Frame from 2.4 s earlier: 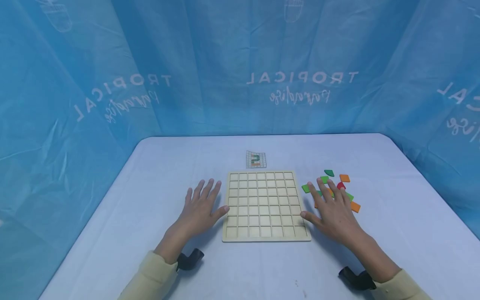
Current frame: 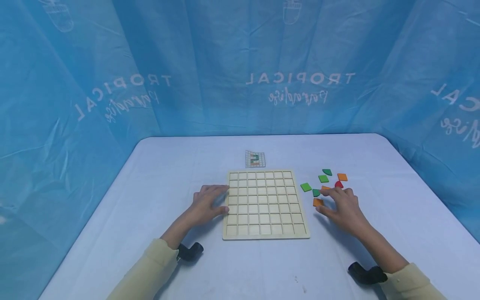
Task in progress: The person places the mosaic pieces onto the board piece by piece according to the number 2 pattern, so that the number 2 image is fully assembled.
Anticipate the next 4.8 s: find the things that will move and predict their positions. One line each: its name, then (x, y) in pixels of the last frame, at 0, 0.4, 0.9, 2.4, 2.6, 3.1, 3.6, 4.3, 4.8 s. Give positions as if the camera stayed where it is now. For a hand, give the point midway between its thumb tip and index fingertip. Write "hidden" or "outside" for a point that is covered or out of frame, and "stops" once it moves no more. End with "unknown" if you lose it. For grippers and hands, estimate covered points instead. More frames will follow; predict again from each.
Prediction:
orange square tile: (318, 203) (318, 203) (318, 203) (318, 203) (318, 203) (315, 200) (307, 195) (288, 191) (275, 187)
right hand: (312, 200) (312, 201) (312, 202) (313, 202) (313, 202) (311, 200) (302, 195) (283, 191) (269, 187)

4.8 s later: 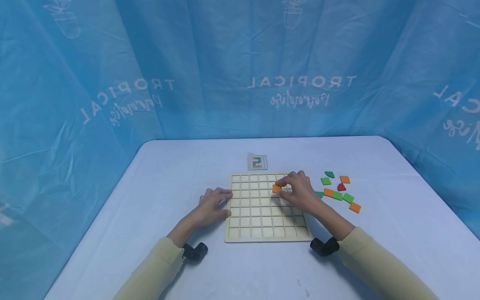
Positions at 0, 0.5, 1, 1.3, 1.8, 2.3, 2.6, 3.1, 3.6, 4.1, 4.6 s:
orange square tile: (277, 189) (267, 185) (261, 185) (258, 183) (256, 182) (254, 183) stops
right hand: (271, 189) (263, 185) (255, 184) (253, 182) (251, 182) (249, 183) (249, 184) (249, 184) (248, 183) (253, 182) (264, 182)

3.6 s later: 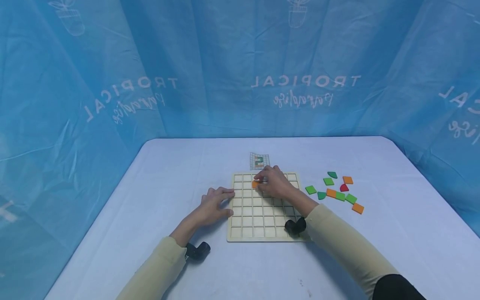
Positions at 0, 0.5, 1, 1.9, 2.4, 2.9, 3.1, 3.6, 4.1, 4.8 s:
right hand: (250, 183) (256, 181) (266, 182) (291, 183) (300, 186) (302, 190) (303, 191) (305, 191) (306, 191) (298, 186)

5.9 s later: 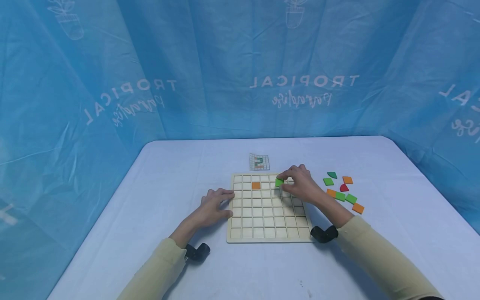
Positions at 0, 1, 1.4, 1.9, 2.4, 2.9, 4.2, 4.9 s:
light green square tile: (279, 182) (268, 181) (266, 183) stops
right hand: (273, 183) (261, 181) (260, 182) (260, 183) (258, 184) (259, 184) (274, 183) (289, 185)

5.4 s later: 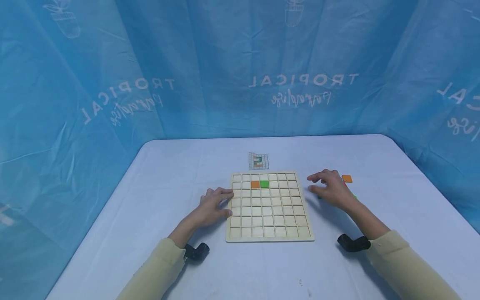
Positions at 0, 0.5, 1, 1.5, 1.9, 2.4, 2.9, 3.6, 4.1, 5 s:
dark green cut-corner tile: (321, 194) (321, 194) (321, 194) (321, 194) (321, 194) (321, 194) (318, 193) (316, 194) (316, 194) (299, 185)
right hand: (303, 183) (312, 186) (323, 184) (324, 183) (320, 192) (321, 199) (315, 194) (309, 193) (309, 192) (292, 185)

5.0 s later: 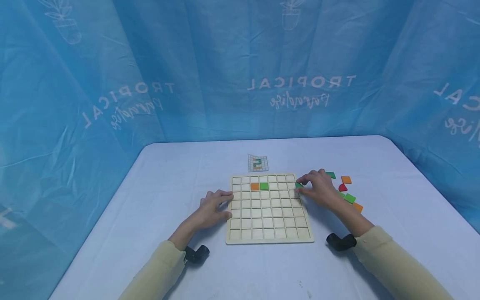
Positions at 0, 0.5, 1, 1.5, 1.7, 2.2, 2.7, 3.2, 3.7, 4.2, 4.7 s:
dark green cut-corner tile: (299, 186) (288, 183) (279, 181) (275, 180) (273, 181) (272, 184) stops
right hand: (291, 186) (279, 184) (271, 182) (267, 182) (266, 182) (265, 184) (265, 185) (266, 184) (276, 183) (296, 186) (315, 188)

